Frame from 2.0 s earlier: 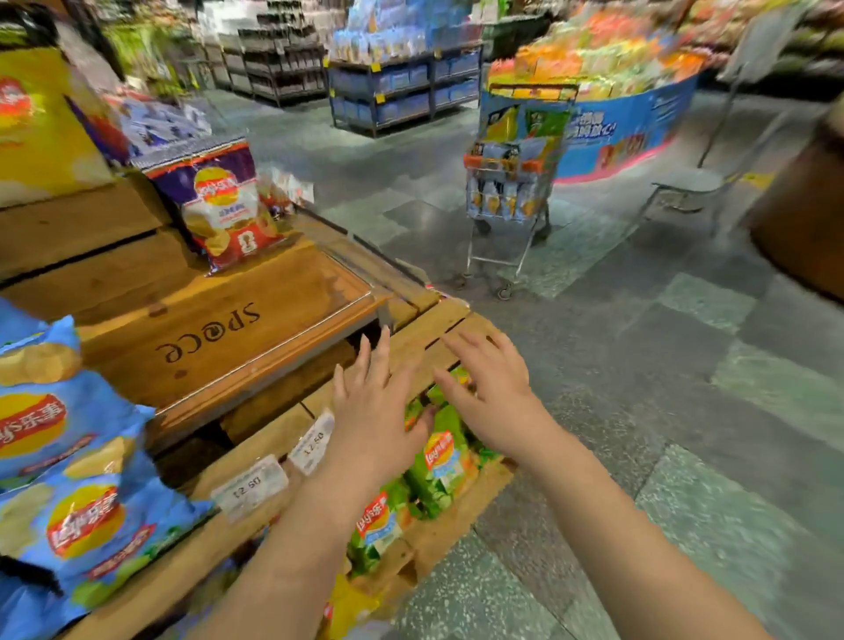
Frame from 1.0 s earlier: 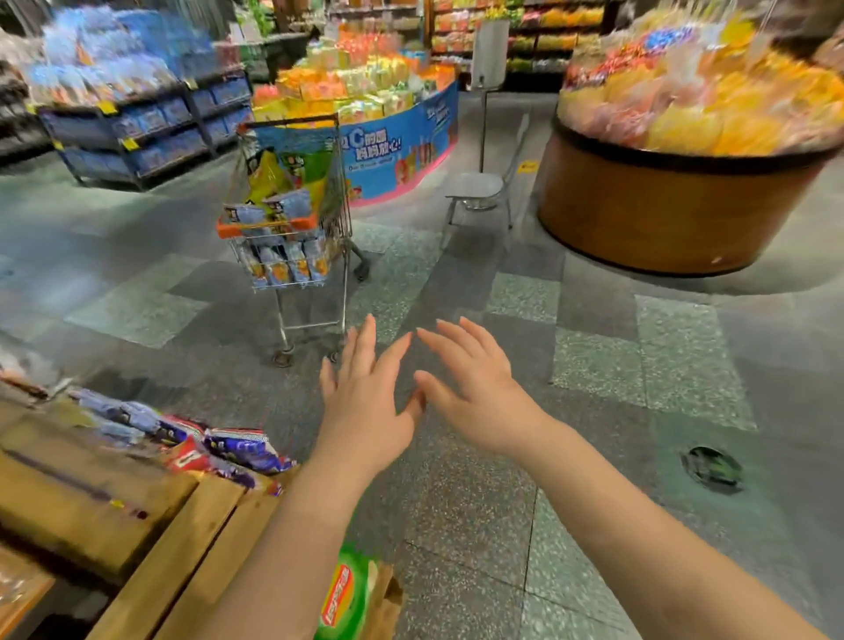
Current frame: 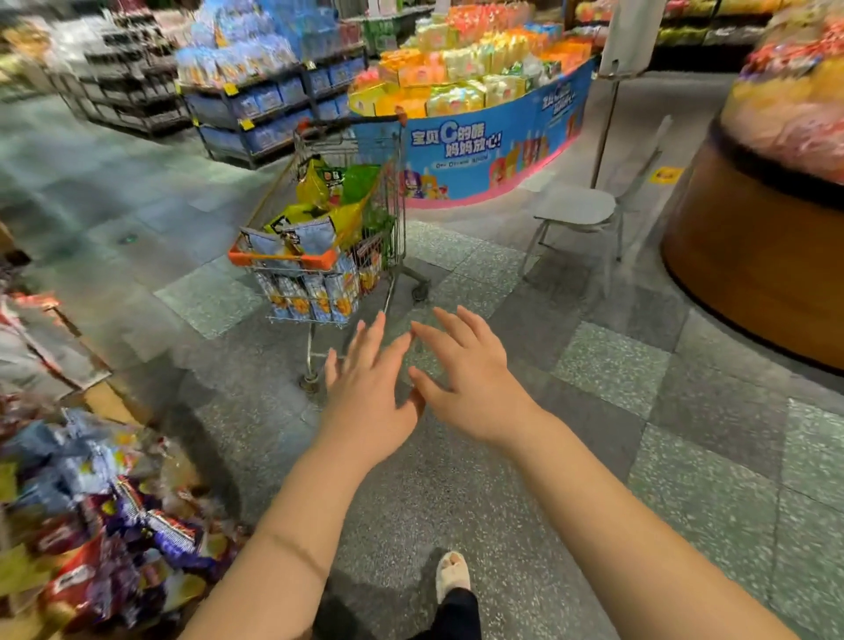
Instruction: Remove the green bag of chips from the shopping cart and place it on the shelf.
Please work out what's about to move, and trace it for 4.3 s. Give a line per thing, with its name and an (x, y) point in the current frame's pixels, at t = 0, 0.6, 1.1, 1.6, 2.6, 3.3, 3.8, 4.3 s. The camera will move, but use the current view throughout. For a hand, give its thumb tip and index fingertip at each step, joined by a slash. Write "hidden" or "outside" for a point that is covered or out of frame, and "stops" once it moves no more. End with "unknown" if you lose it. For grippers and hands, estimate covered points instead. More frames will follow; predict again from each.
green Lay's chip bag with black top: (352, 182) (352, 182) (352, 182) (352, 182) (352, 182) (333, 166) (339, 188) (338, 197)
left hand: (417, 380)/(406, 317) (406, 239)/(398, 200) (384, 156)/(365, 137) (353, 146)/(336, 118) (350, 166)/(319, 154) (341, 154)/(315, 156) (324, 171)/(300, 169) (349, 194)/(335, 194)
right hand: (402, 362)/(409, 318) (397, 217)/(398, 194) (375, 150)/(367, 130) (349, 138)/(338, 114) (363, 174)/(326, 161) (357, 172)/(325, 151) (332, 188)/(302, 177) (352, 189)/(314, 181)

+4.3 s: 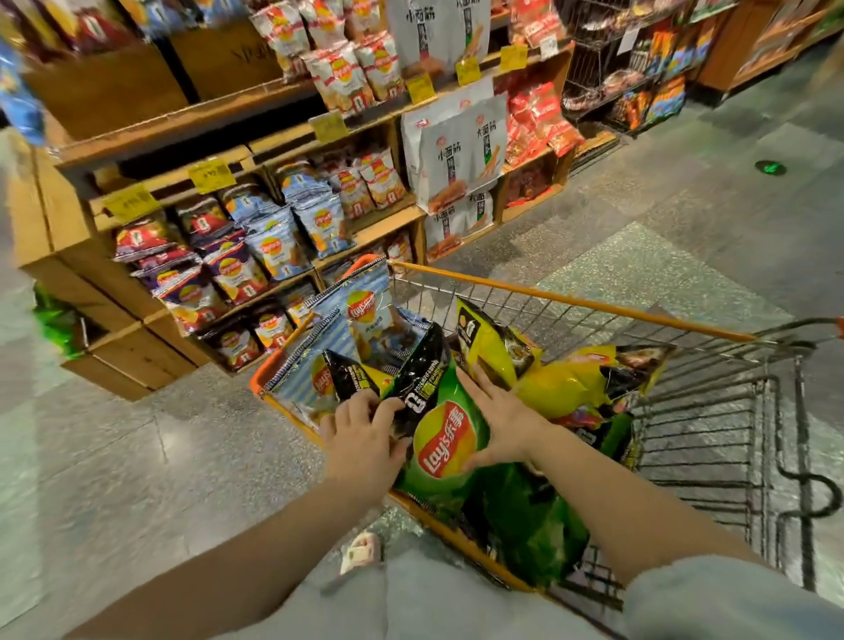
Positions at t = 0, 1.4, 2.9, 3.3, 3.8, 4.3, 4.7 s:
green Lay's chip bag with black top: (439, 429) (462, 325) outside outside outside outside outside
left hand: (407, 453)/(396, 415) (473, 417)/(404, 313) outside outside outside outside outside
right hand: (460, 470)/(455, 368) (471, 354)/(537, 296) outside outside outside outside outside

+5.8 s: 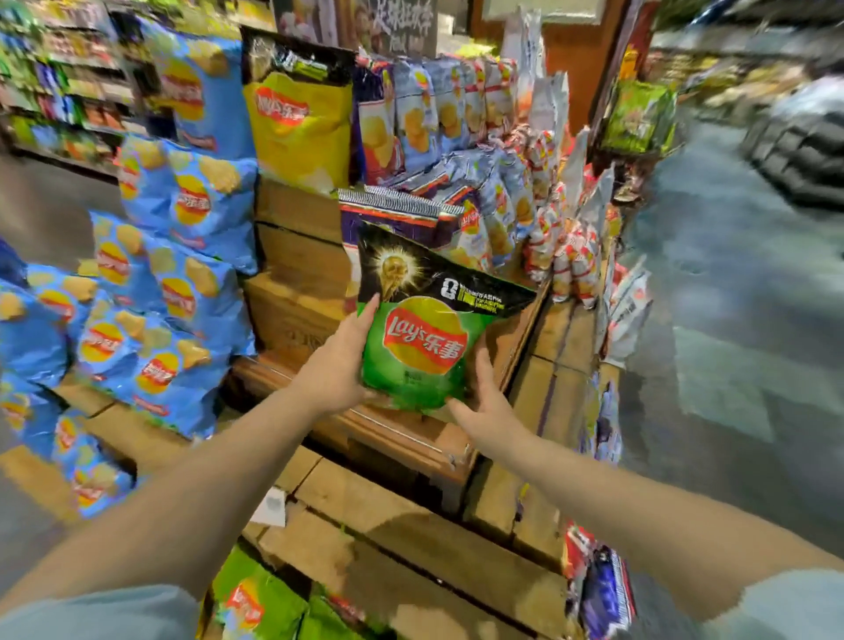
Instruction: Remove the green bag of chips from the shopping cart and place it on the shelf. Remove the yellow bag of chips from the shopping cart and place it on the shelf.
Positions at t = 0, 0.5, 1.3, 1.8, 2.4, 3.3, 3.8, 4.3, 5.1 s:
green Lay's chip bag with black top: (425, 323) (373, 349) (377, 370) (379, 372) (358, 368) (396, 481) hidden hidden hidden
left hand: (398, 395)/(377, 293) (366, 409)/(359, 335) (369, 432)/(360, 356) (366, 433)/(348, 356) (392, 427)/(371, 365) outside outside outside outside
right hand: (447, 398)/(475, 344) (398, 420)/(426, 369) (403, 437)/(420, 438) (396, 435)/(424, 425) (396, 431)/(445, 400) outside outside outside outside

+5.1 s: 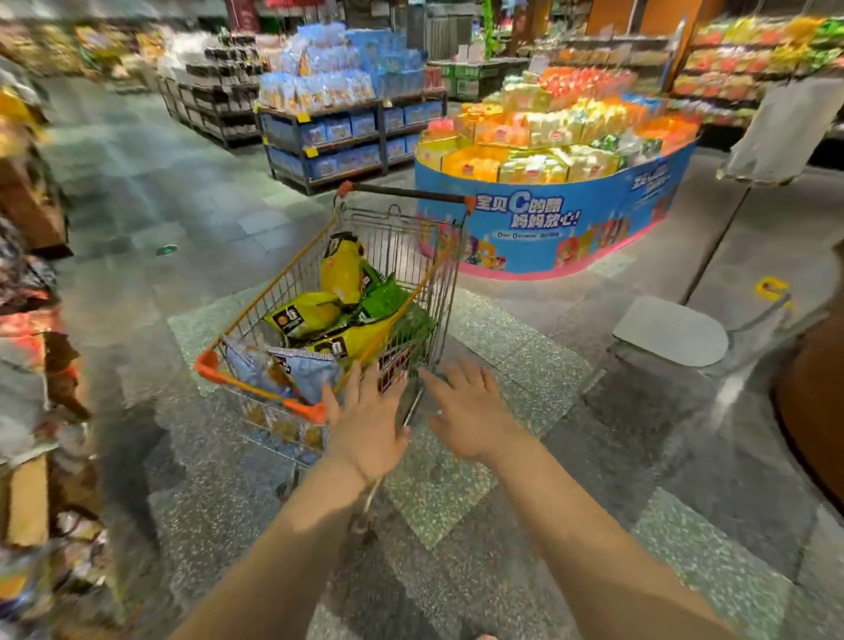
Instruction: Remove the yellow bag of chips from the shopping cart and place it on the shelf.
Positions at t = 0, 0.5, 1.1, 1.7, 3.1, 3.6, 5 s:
yellow Lay's chip bag with black top: (359, 339) (359, 339) (359, 339) (355, 331) (370, 232) stops
left hand: (407, 417)/(400, 366) (381, 333)/(360, 295) (358, 341)/(336, 297) (345, 340)/(337, 313) (358, 232)/(352, 212) (365, 236)/(370, 219) (384, 244)/(357, 216)
right hand: (426, 405)/(420, 358) (415, 328)/(402, 290) (374, 329)/(350, 302) (368, 323)/(345, 310) (377, 220)/(360, 208) (385, 241)/(378, 218) (380, 227)/(367, 213)

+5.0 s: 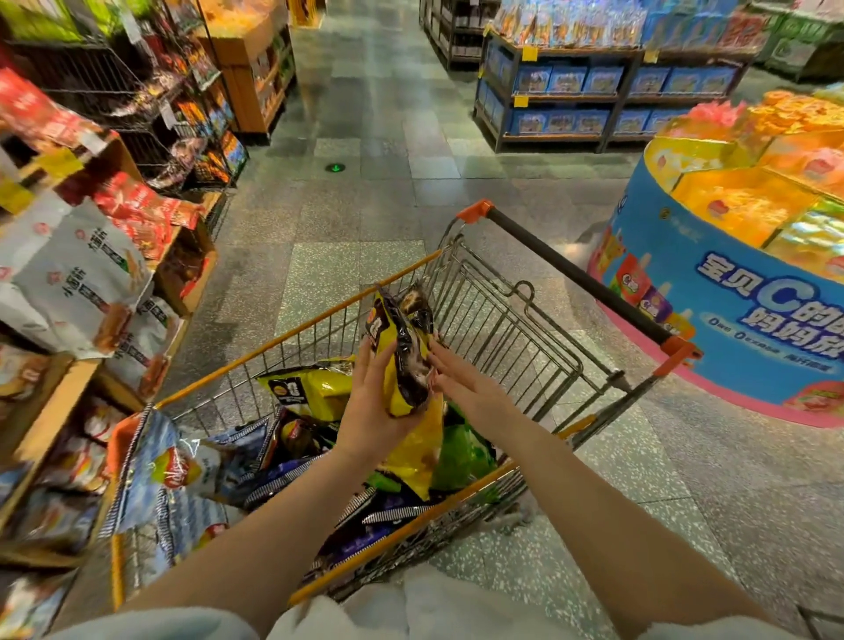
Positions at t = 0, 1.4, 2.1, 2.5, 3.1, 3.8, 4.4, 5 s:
yellow Lay's chip bag with black top: (406, 389) (340, 397) (282, 384) (106, 489) hidden hidden hidden hidden
left hand: (429, 403)/(399, 338) (377, 423)/(282, 447) (290, 406)/(193, 408) (106, 525)/outside unknown
right hand: (431, 376)/(423, 337) (391, 428)/(360, 358) (328, 433)/(307, 345) (179, 561)/(159, 414) outside unknown

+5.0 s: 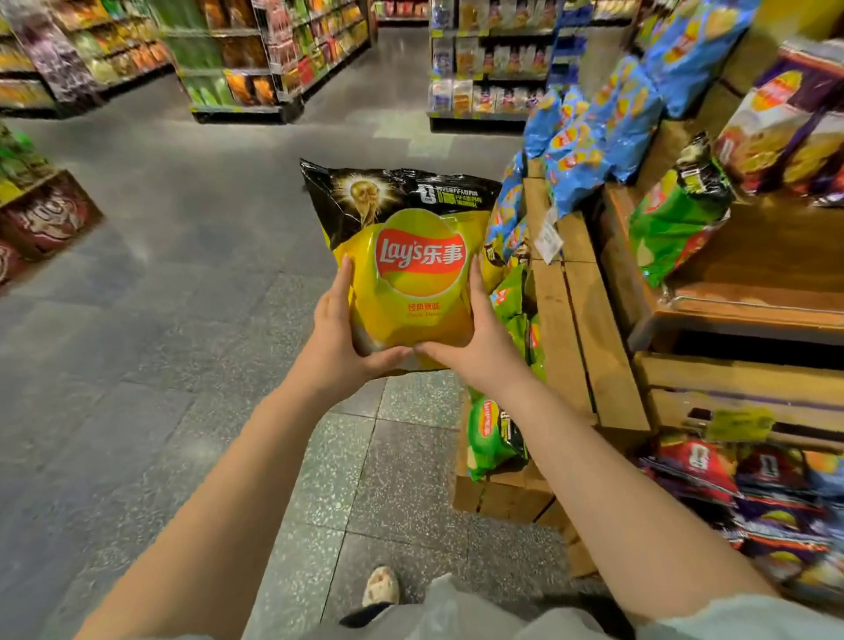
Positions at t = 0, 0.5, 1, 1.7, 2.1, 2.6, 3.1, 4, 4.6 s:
yellow Lay's chip bag with black top: (409, 264) (387, 164) (442, 82) (501, 47) (554, 29) outside (692, 23) (721, 72) (723, 75)
left hand: (415, 350)/(342, 250) (381, 232)/(348, 157) (426, 148)/(411, 73) (473, 97)/(479, 30) (520, 85)/(537, 14) (612, 55)/outside (646, 65)/(699, 11) (687, 118)/(713, 52) (677, 118)/(721, 62)
right hand: (412, 343)/(473, 255) (386, 230)/(446, 164) (434, 133)/(487, 86) (481, 92)/(536, 57) (524, 69)/(580, 29) (614, 40)/outside (658, 70)/(696, 14) (690, 115)/(721, 65) (687, 118)/(736, 82)

